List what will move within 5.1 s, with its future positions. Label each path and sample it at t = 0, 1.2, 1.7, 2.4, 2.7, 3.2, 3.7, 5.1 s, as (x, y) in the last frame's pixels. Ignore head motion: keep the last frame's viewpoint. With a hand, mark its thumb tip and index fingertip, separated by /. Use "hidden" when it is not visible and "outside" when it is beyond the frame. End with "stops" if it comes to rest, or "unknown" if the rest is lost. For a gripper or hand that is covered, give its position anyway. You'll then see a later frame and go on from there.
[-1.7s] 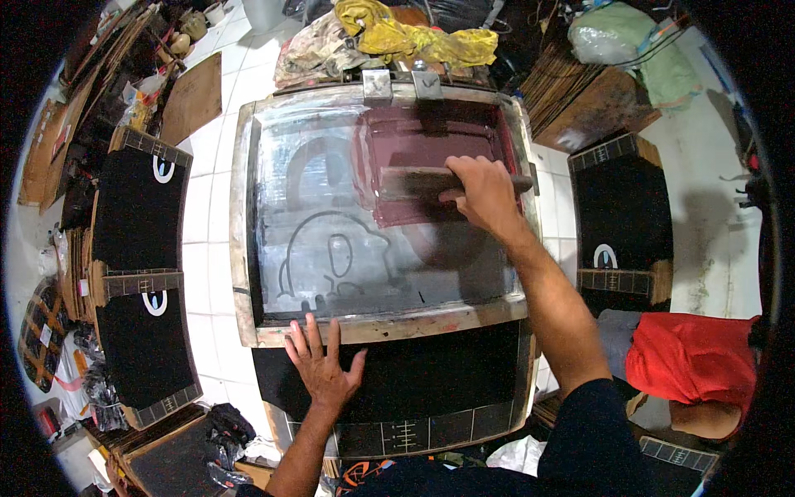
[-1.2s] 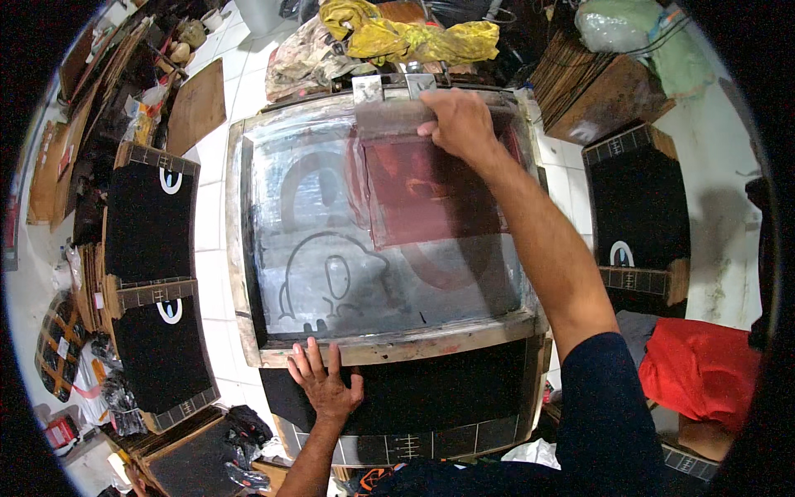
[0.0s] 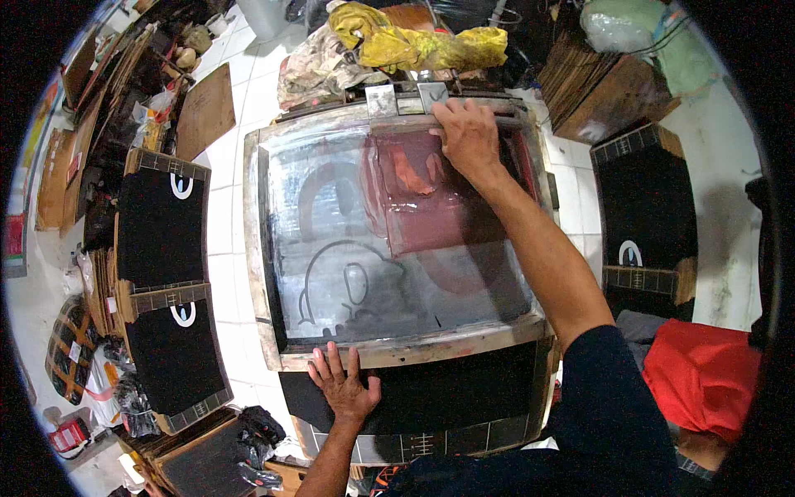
wooden squeegee: (450, 123) (467, 234) (470, 217) (449, 108) (449, 108) hidden hidden hidden
wood-framed printing screen: (400, 231) (400, 231) (404, 232) (396, 228) (396, 239) (412, 53) outside outside
board with black eye-print fabric: hidden hidden hidden hidden hidden hidden (346, 357) (243, 357)
left hand: (370, 374)/(352, 346) (364, 364)/(351, 340) (357, 372)/(351, 348) (359, 368)/(353, 345) (364, 377)/(347, 353) (301, 367)/(285, 363) (366, 426)/(357, 416) (218, 492)/(226, 489)
right hand: (439, 126)/(439, 113) (473, 236)/(462, 223) (479, 225)/(466, 200) (457, 211)/(459, 189) (433, 355)/(446, 335) outside unknown

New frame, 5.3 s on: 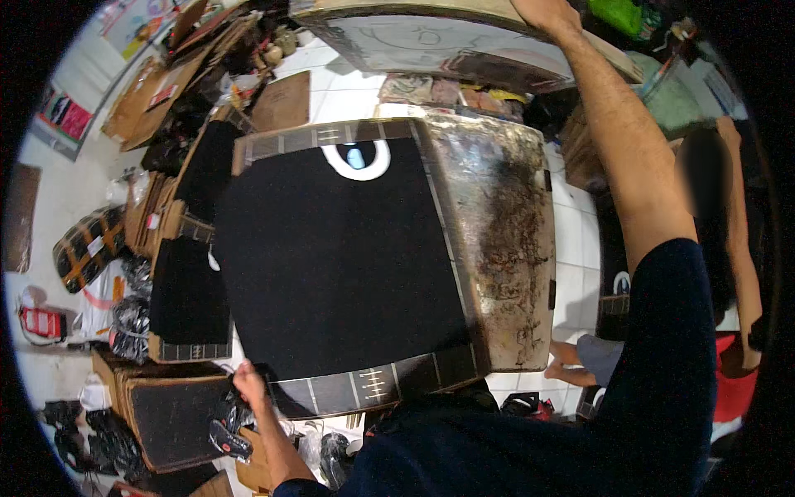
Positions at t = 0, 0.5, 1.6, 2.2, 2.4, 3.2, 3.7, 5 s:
wood-framed printing screen: (460, 43) (457, 42) (474, 30) (460, 26) (459, 28) (458, 20) (490, 23) (475, 15)
board with black eye-print fabric: (348, 267) (441, 254) (424, 242) (441, 242) (443, 245) (443, 237) (451, 221) (443, 281)
left hand: (245, 359)/(255, 365) (343, 314)/(331, 312) (331, 303)/(316, 298) (344, 309)/(322, 305) (347, 310)/(322, 307) (343, 307)/(318, 303) (473, 151)/(454, 124) (536, 302)/(540, 270)

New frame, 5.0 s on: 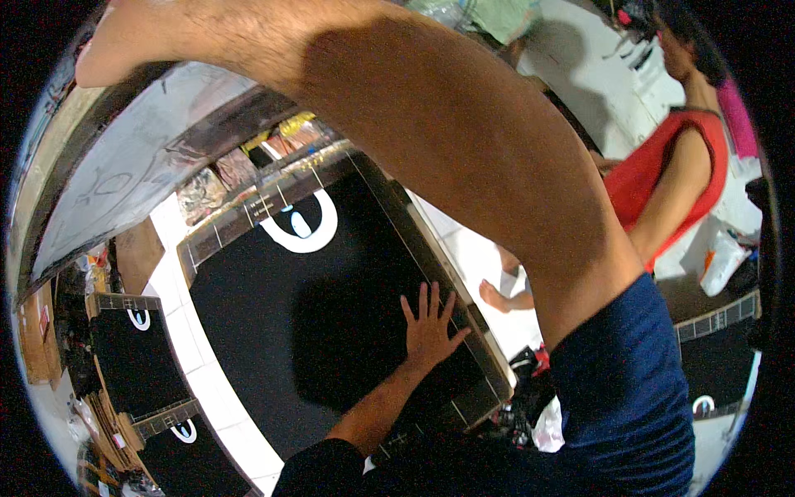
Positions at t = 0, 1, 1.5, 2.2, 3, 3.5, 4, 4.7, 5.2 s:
wooden squeegee: hidden (269, 181) (277, 186) (319, 249) (300, 208) (309, 226) (321, 243) (324, 233) (284, 180)
wood-framed printing screen: (137, 143) (288, 285) (297, 279) stops
left hand: (469, 329)/(453, 293) (252, 399)/(271, 381) (331, 394)/(289, 380) (329, 392)/(290, 378) (332, 398)/(293, 383) (332, 397)/(294, 383) (330, 395)/(292, 383) (308, 402)/(292, 385) (309, 402)/(293, 389)
right hand: (127, 66)/(161, 52) (337, 332)/(331, 306) (297, 191)/(284, 168) (341, 248)/(328, 235) (314, 212)/(301, 199) (325, 228)/(308, 215) (332, 240)/(321, 232) (339, 236)/(320, 225) (291, 180)/(280, 160)

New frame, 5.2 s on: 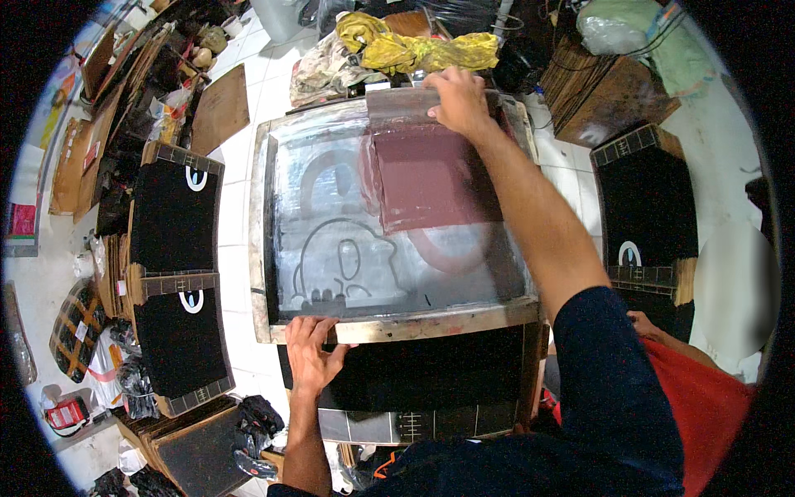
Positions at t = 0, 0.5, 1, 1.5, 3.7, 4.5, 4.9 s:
wood-framed printing screen: (395, 214) (397, 181) (398, 15) outside (380, 5) outside outside
board with black eye-print fabric: hidden hidden hidden (316, 405) (378, 324) (389, 308) (395, 288)
left hand: (343, 343)/(334, 324) (287, 315)/(230, 274) (348, 407)/(349, 402) (345, 422)/(344, 421) (306, 368)/(303, 372) (307, 374)/(294, 378) (304, 366)/(287, 368)
right hand: (433, 110)/(430, 85) (477, 237)/(505, 210) unknown

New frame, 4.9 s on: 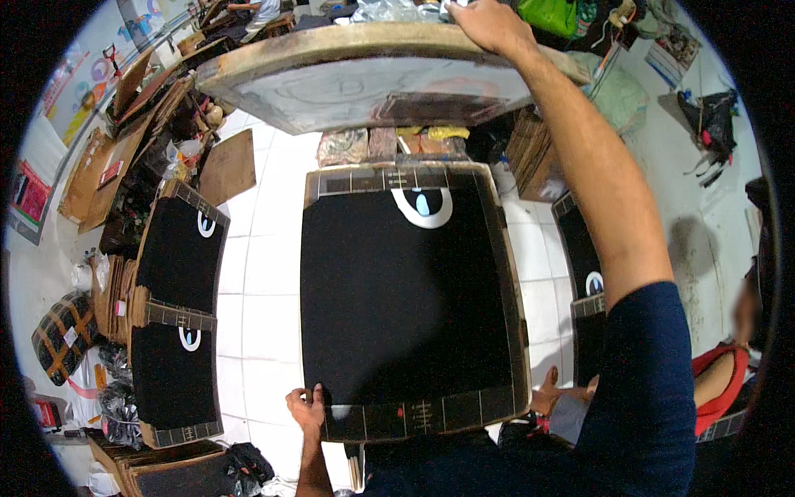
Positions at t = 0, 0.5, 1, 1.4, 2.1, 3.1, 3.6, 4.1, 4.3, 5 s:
wooden squeegee: hidden hidden hidden hidden hidden (425, 169) (443, 210) (448, 239) (442, 207) (431, 182)
wood-framed printing screen: (385, 81) (378, 79) (372, 68) (372, 70) (356, 82) (401, 249) stops
board with black eye-print fabric: (410, 298) (410, 291) (414, 286) (412, 290) (418, 373) stops
left hand: (319, 388)/(302, 391) (409, 209)/(389, 183) (437, 198)/(413, 174) (436, 197)/(417, 170) (517, 345)/(516, 312) (390, 347)/(364, 317) (384, 353)/(365, 324) stops
right hand: outside/(476, 17) (450, 5)/(448, 10) outside outside (441, 18)/(449, 21) (427, 179)/(429, 148) (442, 215)/(442, 200) (445, 243)/(447, 230) (436, 214)/(439, 200) (422, 183)/(424, 169)

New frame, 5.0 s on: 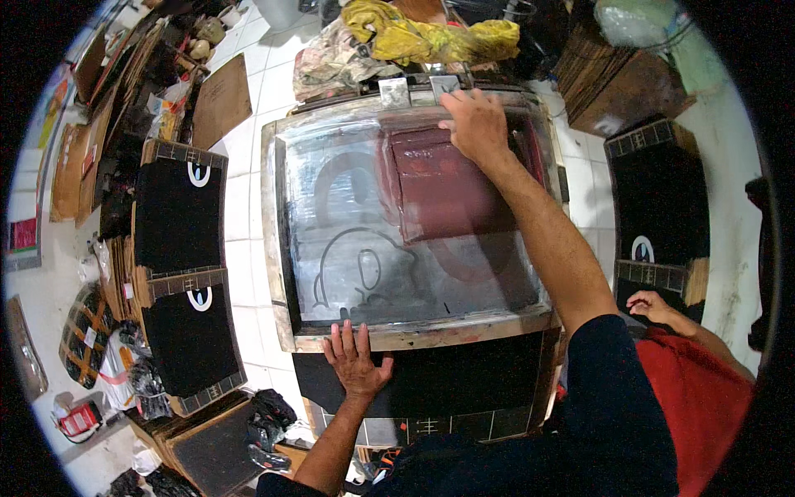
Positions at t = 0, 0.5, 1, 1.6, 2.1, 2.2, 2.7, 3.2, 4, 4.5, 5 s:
wooden squeegee: (457, 123) (478, 194) (471, 131) (474, 198) (459, 121) (459, 130) (461, 120) (475, 227) (468, 151) (461, 109) hidden
wood-framed printing screen: (412, 221) (412, 221) (412, 221) (412, 221) (412, 221) (412, 221) (412, 221) (412, 221) (415, 223) (419, 225) (417, 50)
left hand: (388, 352)/(362, 324) (383, 350)/(357, 324) (380, 351)/(352, 326) (380, 349)/(357, 323) (386, 354)/(363, 326) (386, 353)/(362, 326) (384, 352)/(361, 325) (382, 345)/(365, 320) (371, 354)/(366, 333) (376, 357)/(364, 334) (291, 340)/(281, 341)
right hand: (444, 123)/(446, 104) (469, 193)/(464, 181) (461, 135)/(458, 129) (468, 193)/(468, 181) (455, 129)/(454, 113) (459, 145)/(456, 124) (452, 130)/(455, 112) (481, 228)/(473, 211) (471, 156)/(462, 133) (469, 280)/(480, 254) outside/(604, 1)

